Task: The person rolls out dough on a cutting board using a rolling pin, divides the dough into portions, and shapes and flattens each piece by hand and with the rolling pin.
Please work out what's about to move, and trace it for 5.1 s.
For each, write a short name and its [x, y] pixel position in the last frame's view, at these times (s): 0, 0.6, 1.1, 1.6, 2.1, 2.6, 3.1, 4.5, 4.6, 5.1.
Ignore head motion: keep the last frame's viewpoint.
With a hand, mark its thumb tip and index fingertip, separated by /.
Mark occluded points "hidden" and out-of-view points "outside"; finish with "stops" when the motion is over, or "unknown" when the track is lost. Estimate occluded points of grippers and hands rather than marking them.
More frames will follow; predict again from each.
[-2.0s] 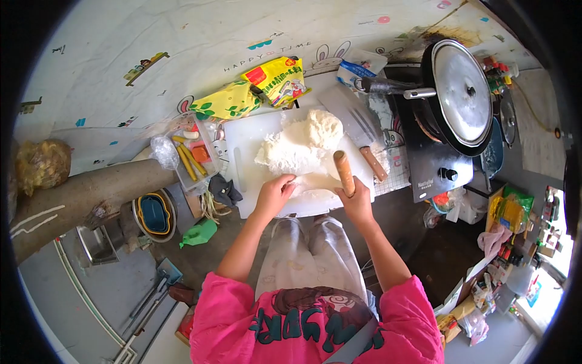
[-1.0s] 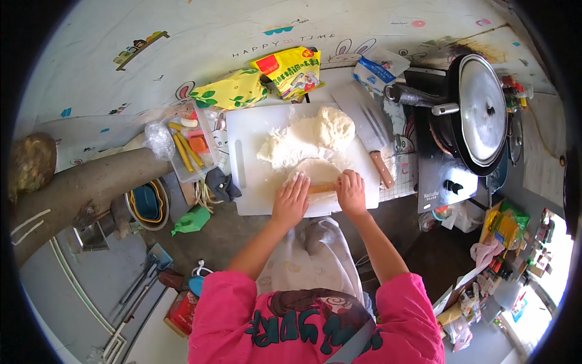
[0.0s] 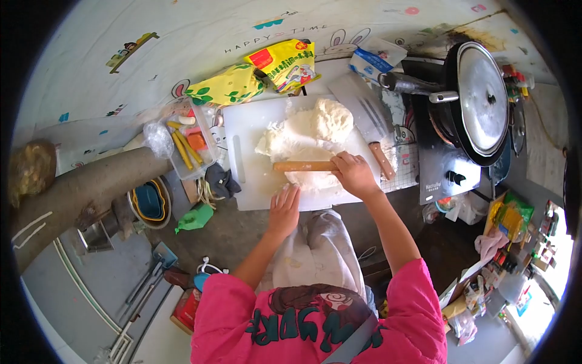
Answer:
wooden rolling pin: [312, 167] [314, 147] [361, 170] [364, 174] stops
small piece of dough: [314, 171] [316, 169] [319, 168] [304, 176] [307, 174] [298, 177] hidden hidden hidden [313, 194]
left hand: [295, 204]/[298, 189] [296, 204]/[299, 190] [304, 171]/[296, 167] [294, 173]/[297, 159] [277, 161]/[306, 150] [296, 168]/[319, 159] [291, 152]/[307, 154] [298, 165]/[313, 162] [292, 161]/[313, 154] [293, 170]/[329, 172]
right hand: [333, 172]/[334, 162] [340, 163]/[343, 149] [368, 194]/[375, 185] [313, 181]/[316, 153] [316, 178]/[320, 169] [296, 190]/[300, 160] [290, 185]/[298, 153] [299, 189]/[299, 155] [290, 198]/[296, 160] [337, 165]/[318, 169]

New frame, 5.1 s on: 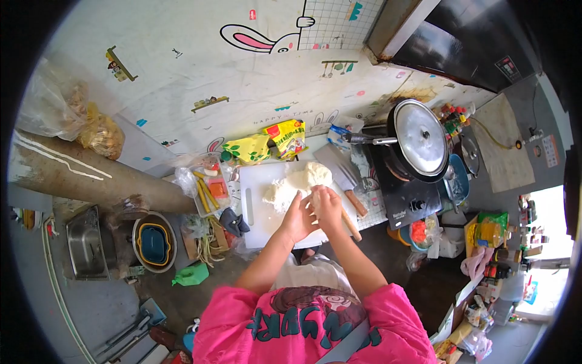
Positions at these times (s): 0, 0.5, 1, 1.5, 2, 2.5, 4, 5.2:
small piece of dough: [310, 208] [308, 211] [306, 213] [304, 214] [303, 215] [301, 216] [303, 218] [305, 214]
left hand: [298, 191]/[319, 194] [303, 188]/[313, 186] [291, 192]/[308, 193] [305, 222]/[301, 217] stops
right hand: [323, 186]/[312, 191] [306, 201]/[306, 181] [303, 204]/[303, 190] [308, 207]/[306, 206] [303, 207]/[308, 210] [301, 206]/[304, 207] [301, 203]/[305, 204] [309, 198]/[310, 204]

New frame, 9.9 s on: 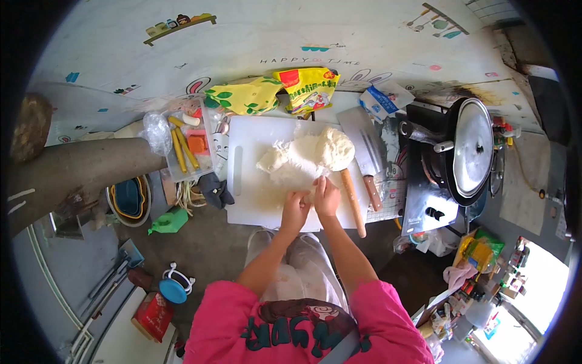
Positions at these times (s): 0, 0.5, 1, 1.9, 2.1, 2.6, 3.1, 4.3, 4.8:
left hand: [308, 201]/[307, 192] [308, 202]/[305, 190] [301, 202]/[302, 195] [300, 207]/[302, 193] [302, 202]/[304, 191] [301, 204]/[301, 192] [303, 205]/[301, 190] [296, 205]/[299, 194] [297, 205]/[299, 191]
right hand: [318, 177]/[316, 186] [320, 178]/[317, 184] [318, 181]/[315, 183] [305, 181]/[308, 180] [316, 182]/[314, 183] [315, 182]/[310, 185] [311, 184]/[312, 185] [303, 180]/[305, 183] [306, 179]/[309, 183]

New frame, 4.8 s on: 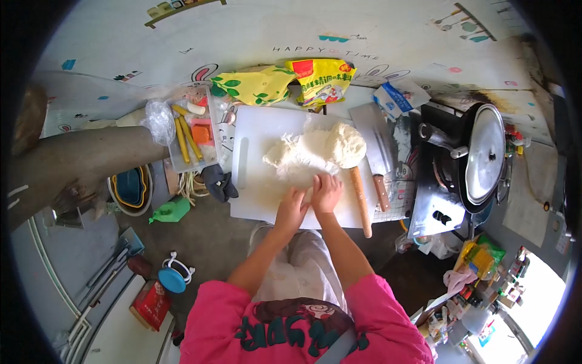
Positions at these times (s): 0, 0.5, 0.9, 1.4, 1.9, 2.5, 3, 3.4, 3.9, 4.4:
small piece of dough: [307, 196] [308, 194] [309, 193] [300, 200] [301, 201] [307, 199] [311, 196] [316, 198] [316, 200] [282, 200]
left hand: [304, 202]/[306, 187] [303, 197]/[304, 187] [307, 194]/[309, 181] [299, 206]/[302, 195] [299, 207]/[300, 194] [299, 210]/[305, 192] [303, 204]/[308, 190] [308, 201]/[314, 191] [301, 211]/[315, 197] [284, 202]/[287, 182]
right hand: [314, 176]/[317, 180] [306, 179]/[309, 180] [316, 178]/[315, 183] [306, 183]/[308, 186] [306, 185]/[309, 186] [303, 181]/[306, 182] [317, 201]/[321, 194] [319, 205]/[323, 197] [322, 202]/[325, 198] [317, 173]/[319, 162]

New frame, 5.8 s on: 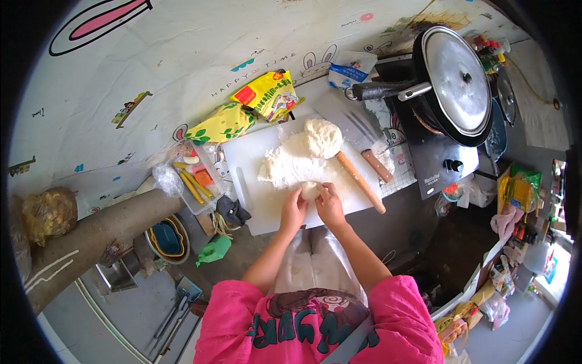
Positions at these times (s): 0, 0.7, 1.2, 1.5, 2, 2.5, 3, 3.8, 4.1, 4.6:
wooden rolling pin: [360, 182] [360, 182] [360, 182] [360, 182] [352, 182] [345, 186] [320, 199] [320, 200] [316, 217] [315, 212]
small piece of dough: [310, 191] [318, 185] [317, 185] [310, 191] [292, 176] [310, 195] [311, 192] [314, 190] [310, 198] [305, 196]
left hand: [308, 202]/[302, 189] [328, 189]/[327, 169] [325, 187]/[326, 164] [308, 197]/[306, 180] [299, 186]/[302, 170] [313, 207]/[314, 185] [302, 193]/[291, 171] [310, 187]/[316, 176] [309, 192]/[309, 188] [296, 197]/[289, 183]
right hand: [318, 199]/[318, 186] [340, 194]/[334, 195] [347, 190]/[344, 189] [360, 189]/[365, 175] [354, 194]/[357, 179] [346, 201]/[349, 188] [320, 197]/[325, 187] [331, 207]/[328, 195] [328, 221]/[321, 212] [327, 215]/[319, 205]

